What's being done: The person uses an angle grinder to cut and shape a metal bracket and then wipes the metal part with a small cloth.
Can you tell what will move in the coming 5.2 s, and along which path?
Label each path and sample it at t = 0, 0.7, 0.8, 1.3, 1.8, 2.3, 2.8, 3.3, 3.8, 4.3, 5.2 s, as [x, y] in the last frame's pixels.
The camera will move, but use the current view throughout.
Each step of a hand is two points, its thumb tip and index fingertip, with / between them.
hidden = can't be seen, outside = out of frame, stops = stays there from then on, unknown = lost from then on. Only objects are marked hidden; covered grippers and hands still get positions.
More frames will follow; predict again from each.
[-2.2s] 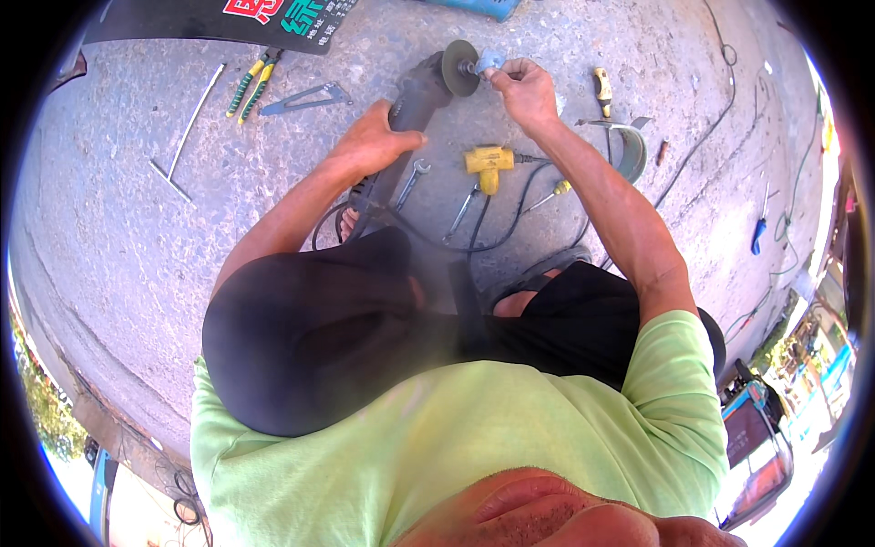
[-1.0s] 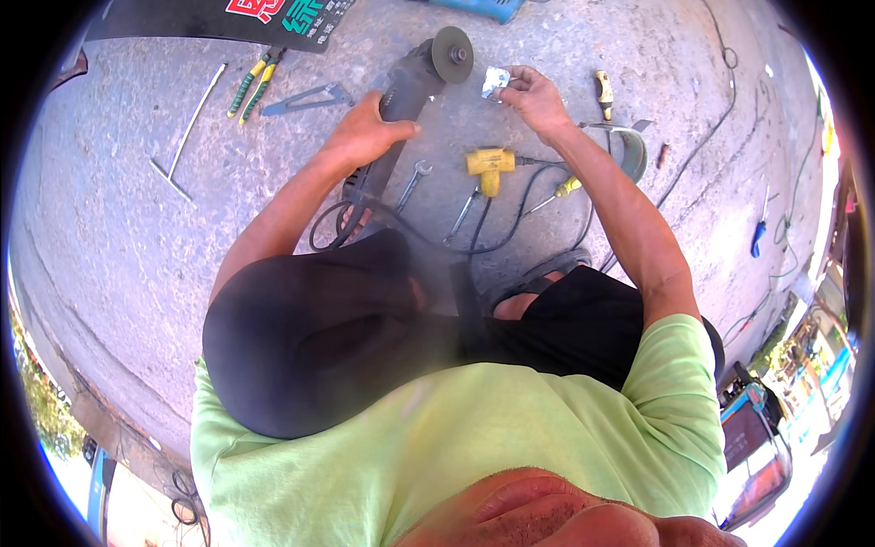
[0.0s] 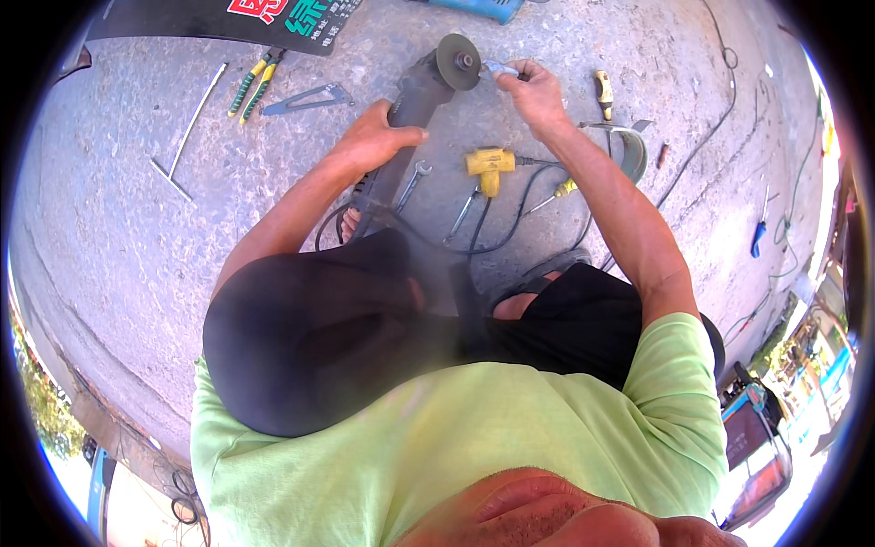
black angle grinder: [407, 118] [407, 120] [407, 121] [409, 121] [388, 103] [398, 107] [403, 113] [409, 117] stops
small shiny metal bracket plate: [499, 70] [495, 79] [495, 79] [495, 81] [494, 101] stops
small square metal plate: hidden hidden hidden hidden hidden [551, 106] [531, 87] [494, 81] [488, 90] [493, 87] [502, 69]
left hand: [425, 134]/[399, 119] [423, 136]/[396, 117] [424, 138]/[396, 117] [422, 138]/[393, 118] [405, 119]/[379, 106] [413, 124]/[388, 110] [420, 129]/[394, 114] [424, 133]/[398, 114] [422, 137]/[393, 114] [421, 139]/[391, 111] [426, 133]/[400, 115]
right hand: [495, 74]/[499, 76] [493, 85]/[503, 79] [493, 85]/[502, 80] [494, 89]/[503, 82] [522, 88]/[532, 79] [546, 103]/[571, 113] [527, 88]/[535, 85] [494, 80]/[502, 79] [491, 91]/[497, 88] [495, 85]/[504, 87] [500, 69]/[507, 79]

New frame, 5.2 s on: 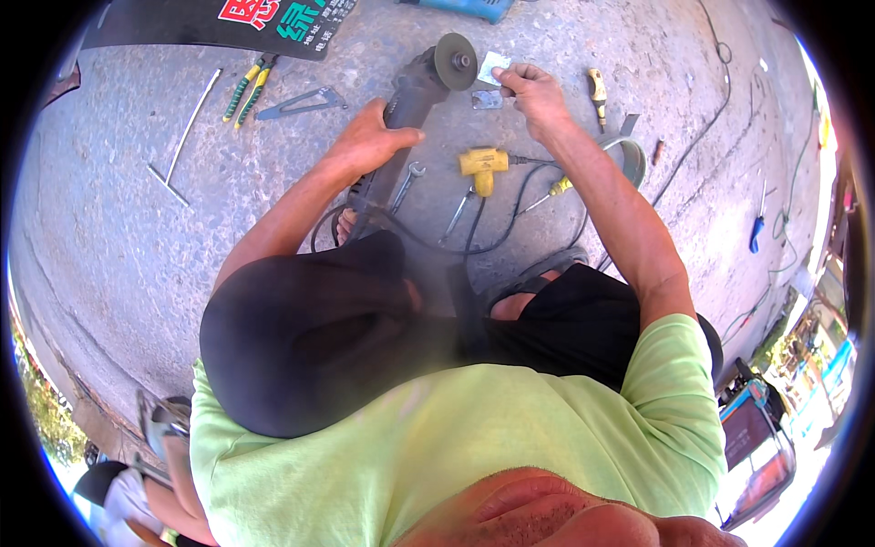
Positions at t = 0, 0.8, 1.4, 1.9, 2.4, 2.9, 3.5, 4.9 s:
right hand: [493, 69]/[500, 79] [483, 79]/[491, 87] [484, 90]/[491, 88] [494, 75]/[493, 57] [489, 72]/[498, 73] [482, 78]/[495, 83] [485, 87]/[496, 87] [487, 73]/[493, 75]

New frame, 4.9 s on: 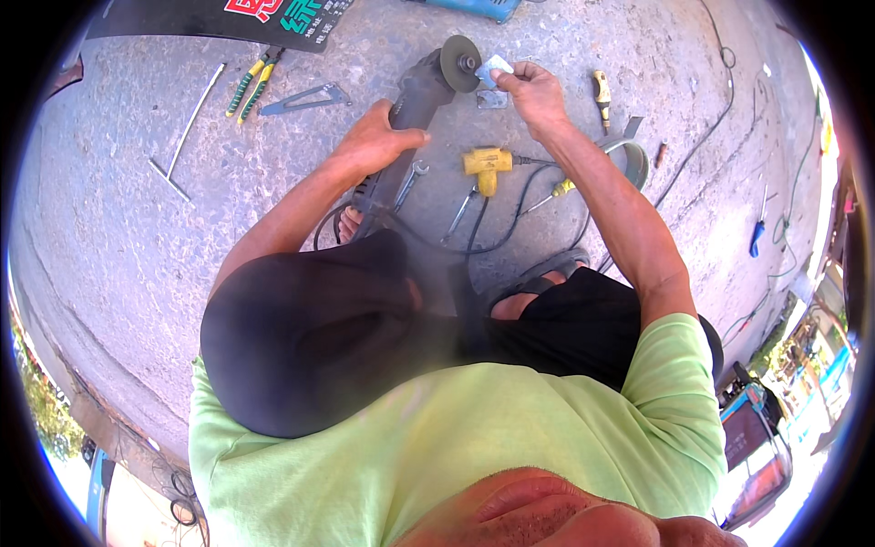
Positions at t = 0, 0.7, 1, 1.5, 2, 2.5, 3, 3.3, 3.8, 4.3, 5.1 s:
black angle grinder: [410, 119] [407, 115] [403, 115] [415, 113] [434, 98] [440, 103] [468, 118] [479, 118] [460, 119] [452, 117] [450, 121]
small square metal plate: [494, 71] [495, 88] [526, 67] [533, 70] stops
yellow extension socket: [487, 165] [487, 165] [487, 165] [487, 165] [487, 165] [487, 165] [487, 165] [487, 165] [482, 165] [483, 170] [466, 167]
left hand: [425, 136]/[394, 114] [420, 134]/[392, 112] [417, 134]/[391, 117] [433, 93]/[429, 107] [444, 76]/[442, 91] [438, 91]/[438, 105] [461, 112]/[459, 121] [472, 119]/[466, 121] [460, 115]/[454, 114] [453, 116]/[446, 118] [452, 120]/[442, 120]
right hand: [492, 73]/[497, 75] [495, 93]/[499, 86] [532, 69]/[543, 58] [426, 191]/[432, 178] [435, 184]/[460, 160] [460, 198]/[460, 170] [439, 172]/[435, 164] [437, 185]/[433, 172] [514, 170]/[512, 150] [506, 179]/[510, 159] [505, 176]/[507, 156]

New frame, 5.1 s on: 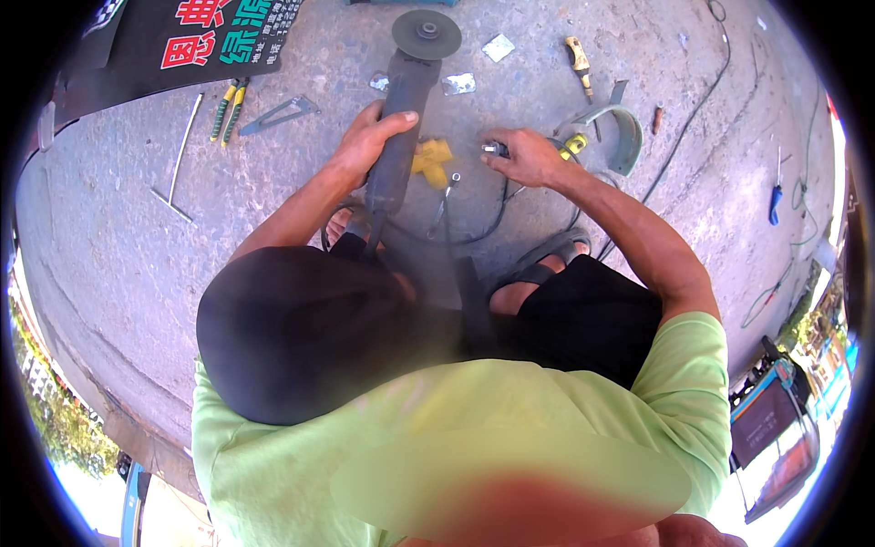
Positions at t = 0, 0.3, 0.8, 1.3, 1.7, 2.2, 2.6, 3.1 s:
black angle grinder: [403, 116] [408, 114] [425, 104] [478, 66] [615, 36] [642, 43] [639, 47] [636, 53]
left hand: [411, 114]/[408, 115] [421, 111]/[417, 112] [420, 95]/[444, 106] [430, 83]/[453, 87] [420, 114]/[427, 106] [414, 124]/[419, 116] [413, 123]/[418, 115] [418, 132]/[414, 114]
right hand: [484, 161]/[485, 140] [465, 162]/[468, 141] [410, 143]/[420, 129] [468, 89]/[454, 93] [610, 34]/[598, 48] [641, 41]/[628, 51] [628, 62]/[626, 82] [677, 183]/[674, 192]

